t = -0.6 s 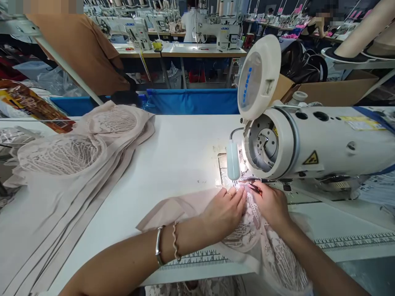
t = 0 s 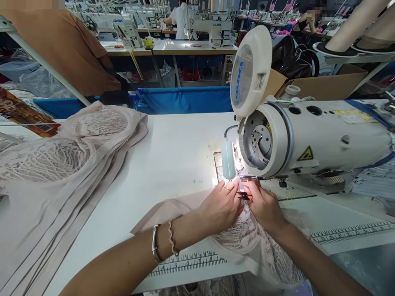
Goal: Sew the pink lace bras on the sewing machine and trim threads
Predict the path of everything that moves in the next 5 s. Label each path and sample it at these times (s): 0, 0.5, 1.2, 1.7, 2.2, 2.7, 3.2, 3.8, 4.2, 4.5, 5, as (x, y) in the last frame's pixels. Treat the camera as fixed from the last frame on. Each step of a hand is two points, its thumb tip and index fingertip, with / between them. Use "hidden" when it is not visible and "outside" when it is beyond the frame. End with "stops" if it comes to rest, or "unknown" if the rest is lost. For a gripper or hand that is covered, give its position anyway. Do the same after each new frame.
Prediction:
pink lace bra: (250, 230) (250, 229) (254, 228) (249, 224) (244, 219) (246, 214) (246, 210) (245, 205) (246, 205) (247, 204) (246, 199)
black thread snips: (244, 196) (244, 197) (249, 198) (245, 193) (257, 210) (259, 206) (253, 199) (255, 197) (259, 201) (263, 205) (256, 194)
left hand: (244, 205)/(238, 196) (243, 205)/(240, 184) (242, 207)/(241, 192) (231, 201)/(233, 201) (239, 206)/(232, 200) (243, 211)/(241, 201) (245, 216)/(238, 196) (244, 214)/(237, 189) (244, 209)/(237, 190) (246, 212)/(237, 191) (244, 207)/(236, 187)
right hand: (247, 188)/(241, 187) (254, 192)/(238, 181) (252, 190)/(242, 186) (253, 187)/(241, 185) (252, 204)/(252, 207) (264, 199)/(243, 185) (262, 197)/(240, 180) (258, 191)/(237, 182) unknown

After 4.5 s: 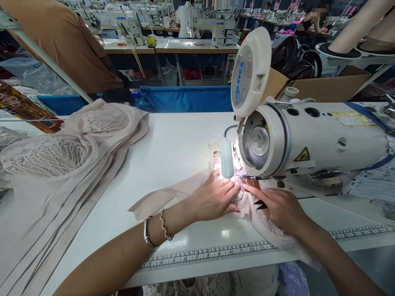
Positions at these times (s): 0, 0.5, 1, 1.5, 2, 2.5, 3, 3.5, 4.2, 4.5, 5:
pink lace bra: (245, 204) (244, 199) (244, 195) (240, 190) (238, 186) (237, 184) (238, 185) (238, 184) (233, 185) (232, 181) (228, 183)
black thread snips: (261, 205) (255, 194) (258, 197) (253, 193) (253, 192) (253, 191) (253, 182) (251, 192) (249, 193) (247, 193) (256, 201)
left hand: (244, 211)/(236, 191) (242, 207)/(235, 187) (243, 205)/(234, 190) (229, 194)/(233, 188) (222, 183)/(229, 185) (221, 180)/(227, 183) (243, 209)/(237, 185) (238, 203)/(238, 184) (223, 184)/(232, 181) (231, 187)/(238, 187) (235, 195)/(238, 195)
right hand: (271, 201)/(246, 188) (264, 191)/(239, 181) (267, 191)/(242, 185) (259, 192)/(238, 181) unknown

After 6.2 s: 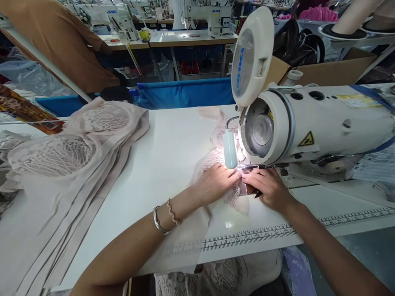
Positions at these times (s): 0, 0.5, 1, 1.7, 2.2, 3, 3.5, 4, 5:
pink lace bra: (221, 160) (218, 157) (216, 156) (213, 153) (209, 146) (211, 140) stops
pink lace bra: (79, 140) (79, 140) (79, 140) (79, 140) (79, 140) (75, 145) (29, 171) (223, 232) (218, 218)
black thread snips: (258, 193) (258, 194) (259, 193) (262, 192) (261, 199) (259, 208) (274, 215) (259, 216) (230, 217)
left hand: (231, 176)/(233, 181) (232, 175)/(233, 179) (239, 185)/(238, 191) (232, 183)/(242, 179) (225, 173)/(237, 171) (98, 161)/(94, 155) (39, 181)/(61, 175) (194, 212)/(196, 217) (223, 228)/(226, 231)
right hand: (257, 179)/(242, 182) (258, 179)/(241, 181) (257, 179)/(242, 180) (262, 179)/(247, 184) (268, 183)/(247, 180) (262, 203)/(248, 199) (260, 202)/(249, 193) (229, 235)/(230, 247) (222, 211)/(223, 214)

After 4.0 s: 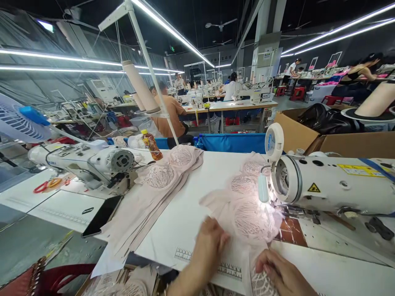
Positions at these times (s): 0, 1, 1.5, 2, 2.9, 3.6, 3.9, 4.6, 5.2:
pink lace bra: (253, 243) (250, 239) (250, 251) (269, 261) (283, 252) (282, 252) (282, 253) (286, 254) (286, 253)
black thread snips: (292, 260) (260, 250) (261, 268) (269, 252) (284, 226) (278, 231) (279, 234) (278, 231) (282, 230)
left hand: (230, 230)/(230, 239) (253, 258)/(257, 272) (237, 217)/(241, 219) (270, 257)/(274, 249) (278, 237)/(274, 222) (279, 238)/(277, 221) (279, 239)/(277, 217) (278, 237)/(274, 215) (269, 237)/(272, 233)
right hand: (258, 257)/(259, 274) (253, 238)/(254, 248) (263, 265)/(260, 270) unknown

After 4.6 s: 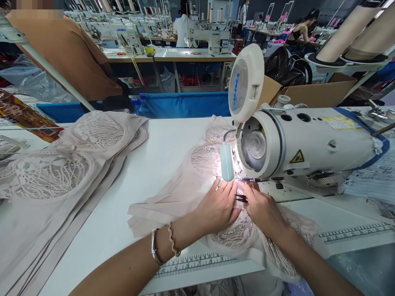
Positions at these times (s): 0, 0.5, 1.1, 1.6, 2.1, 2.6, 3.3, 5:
pink lace bra: (252, 230) (252, 229) (244, 218) (247, 219) (246, 214) (246, 209) (248, 209) (243, 197)
black thread snips: (241, 198) (244, 197) (252, 198) (258, 207) (252, 200) (252, 198) (264, 209) (262, 191)
left hand: (242, 207)/(238, 184) (233, 208)/(235, 203) (236, 206)/(229, 200) (240, 207)/(238, 203) (246, 221)/(237, 196) (245, 218)/(236, 191) (247, 219)/(236, 195) (223, 173)/(220, 168)
right hand: (253, 196)/(238, 183) (255, 196)/(238, 185) (255, 196)/(246, 195) (261, 201)/(243, 189) (261, 198)/(239, 184) (253, 194)/(236, 185) (270, 204)/(248, 194) (261, 186)/(254, 183)

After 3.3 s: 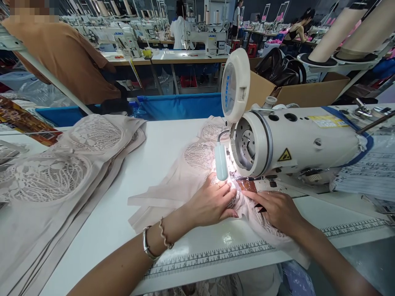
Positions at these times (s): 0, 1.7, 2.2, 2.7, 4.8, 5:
pink lace bra: (202, 148) (202, 148) (194, 150) hidden hidden hidden
pink lace bra: (243, 207) (239, 196) stops
black thread snips: (260, 208) (258, 190) (228, 244) (192, 196) hidden hidden
left hand: (242, 218)/(233, 194) (219, 173)/(217, 168) (186, 153)/(176, 148) unknown
right hand: (266, 202)/(245, 193) (258, 185)/(251, 182) (228, 233)/(214, 235) (189, 184)/(189, 206) unknown

